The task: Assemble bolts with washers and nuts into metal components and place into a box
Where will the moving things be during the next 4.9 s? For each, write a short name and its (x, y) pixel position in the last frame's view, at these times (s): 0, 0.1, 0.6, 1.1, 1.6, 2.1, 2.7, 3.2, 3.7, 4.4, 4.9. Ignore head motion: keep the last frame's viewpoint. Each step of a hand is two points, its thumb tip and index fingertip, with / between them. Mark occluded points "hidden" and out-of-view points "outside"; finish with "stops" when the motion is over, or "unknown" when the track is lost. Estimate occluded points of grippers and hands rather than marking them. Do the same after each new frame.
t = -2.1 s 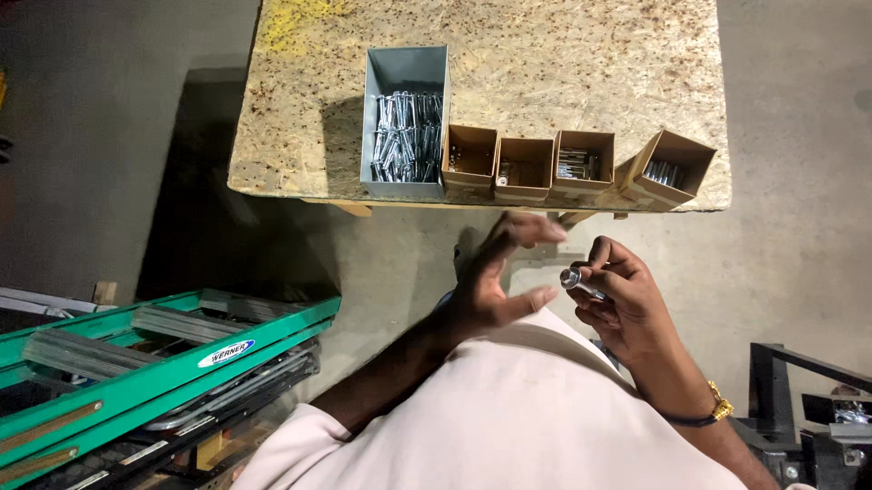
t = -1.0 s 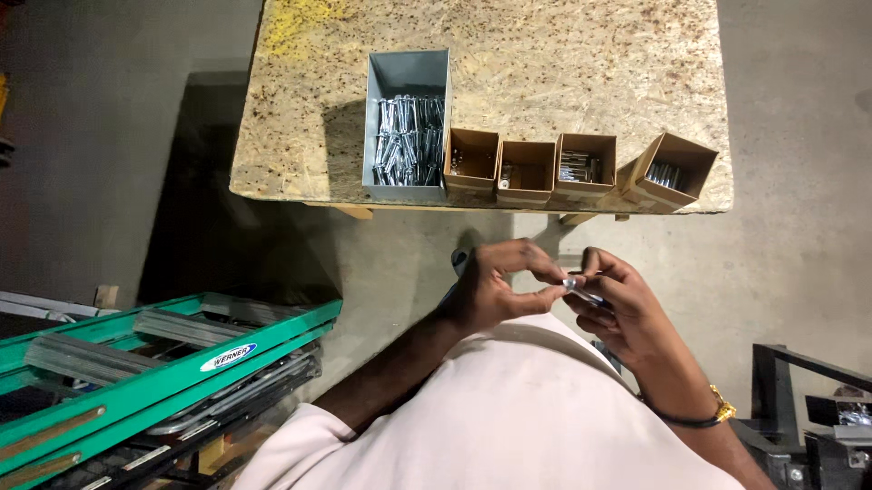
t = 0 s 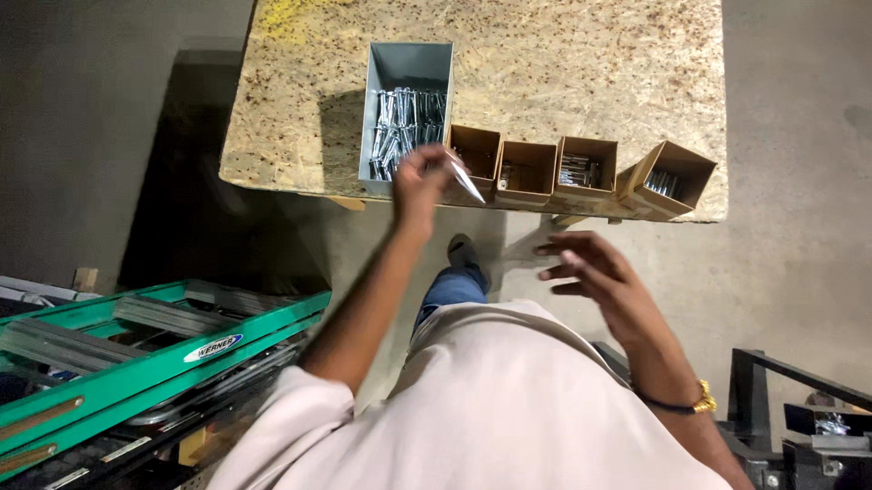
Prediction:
silver sleeve anchor bolt with nut: (463, 180) (425, 151) (428, 148) hidden hidden hidden hidden hidden hidden hidden hidden
silver bolt: hidden hidden hidden hidden hidden hidden (684, 281) (661, 269) (640, 247) (621, 267) (637, 277)
silver metal sleeve: hidden hidden hidden hidden hidden hidden hidden (628, 182) (609, 216) hidden hidden
left hand: (458, 159)/(450, 152) (421, 130)/(415, 125) (434, 149)/(430, 141) (457, 215)/(458, 201) (450, 238)/(452, 224) (527, 200)/(533, 184) (595, 179)/(593, 181) (626, 175)/(617, 157) (604, 213)/(597, 193) (612, 232)/(609, 212) (528, 172)/(528, 174)
right hand: (563, 255)/(552, 237) (587, 250)/(574, 239) (674, 229)/(668, 230) (658, 178)/(657, 180) (660, 175)/(661, 177) (667, 179)/(658, 168) (697, 268)/(700, 255) (665, 252)/(665, 256) (638, 228)/(644, 238) (628, 249)/(620, 244) (639, 268)/(640, 265)

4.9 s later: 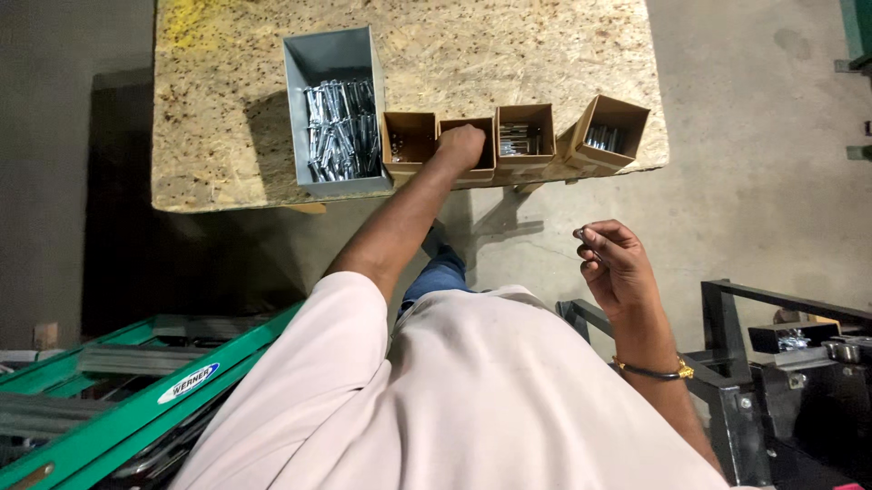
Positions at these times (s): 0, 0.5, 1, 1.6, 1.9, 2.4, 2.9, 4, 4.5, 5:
silver bolt: (587, 241) (597, 246) (563, 226) (557, 226) (577, 240) (599, 246) (588, 250) (538, 273) (540, 266) (531, 250)
small metal washer: hidden hidden (553, 213) (547, 216) (566, 228) (591, 233) (580, 238) (527, 266) hidden hidden
small silver nut: hidden hidden hidden hidden hidden hidden hidden (518, 270) (528, 264) (515, 247)
left hand: (474, 150)/(475, 152) (475, 144)/(475, 151) (542, 211)/(549, 203) (484, 187)/(480, 172) (422, 142)/(416, 143) (419, 138)/(419, 150) (420, 140)/(417, 144) (519, 281)/(515, 261) (525, 277)/(520, 240) (513, 259)/(508, 226)
right hand: (588, 232)/(588, 229) (596, 235)/(596, 235) (567, 207)/(561, 203) (558, 211)/(549, 205) (574, 223)/(569, 218) (599, 232)/(594, 226) (587, 236)/(582, 230) (536, 258)/(527, 246) (546, 263)/(550, 252) (531, 246)/(537, 236)

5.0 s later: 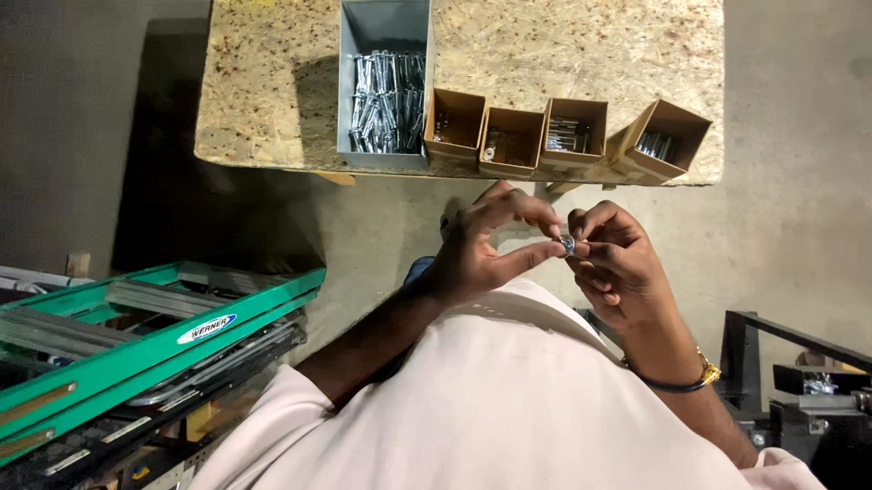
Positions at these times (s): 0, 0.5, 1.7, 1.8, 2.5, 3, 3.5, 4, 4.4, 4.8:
silver bolt: (575, 250) (557, 228) (501, 257) (507, 275) (443, 235) (407, 204) (399, 94) hidden hidden hidden
small silver nut: (565, 245) (547, 225) hidden hidden hidden hidden hidden hidden hidden hidden
left hand: (560, 257)/(562, 223) (538, 241)/(554, 214) (475, 240)/(477, 252) (472, 254)/(475, 260) (408, 222)/(420, 220) (396, 194)/(392, 178) (405, 96)/(400, 93) (443, 131)/(434, 125) (513, 219)/(510, 212) (493, 223)/(491, 217)
right hand: (577, 247)/(584, 237) (566, 226)/(569, 206) (508, 257)/(504, 259) (507, 253)/(507, 276) (472, 242)/(480, 277) (414, 227)/(410, 250) (494, 225)/(489, 228) (657, 187)/(657, 191) (630, 140)/(641, 139) (639, 133)/(647, 134)

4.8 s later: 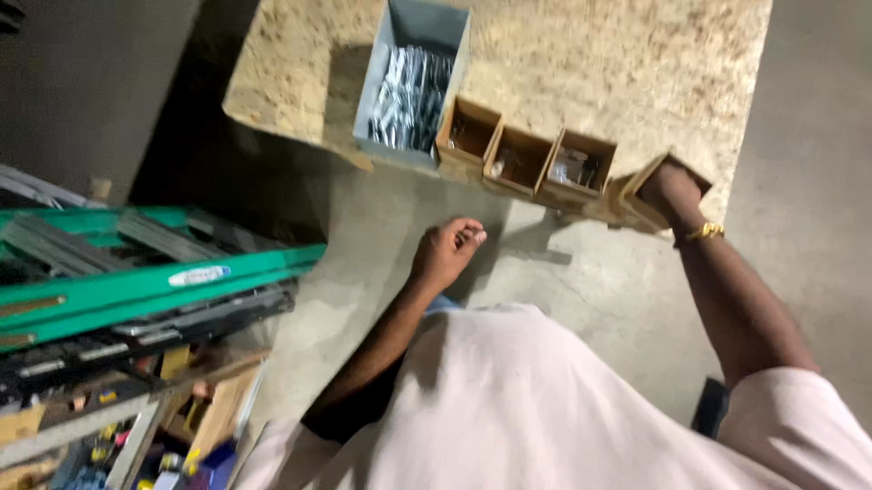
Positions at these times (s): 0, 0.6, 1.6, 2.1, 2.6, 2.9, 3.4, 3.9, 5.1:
silver bolt: hidden hidden (657, 178) (706, 231) (643, 293) (646, 308) (590, 244) (558, 214) (546, 216)
silver metal sleeve: hidden hidden hidden hidden hidden hidden (563, 202) (492, 165) (498, 167)
left hand: (479, 235)/(480, 230) (471, 215)/(469, 211) (467, 224)/(468, 218) (544, 192)/(542, 186) (587, 181)/(585, 180) (596, 172)/(598, 171) (553, 193)/(557, 173) (504, 157)/(503, 144) (498, 192)/(492, 139)
right hand: (647, 181)/(655, 183) (644, 185)/(658, 184) (656, 184)/(657, 174) (731, 223)/(735, 212) (650, 293)/(649, 283) (655, 294)/(649, 290) (588, 224)/(593, 217) (557, 196)/(562, 190) (552, 204)/(553, 209)

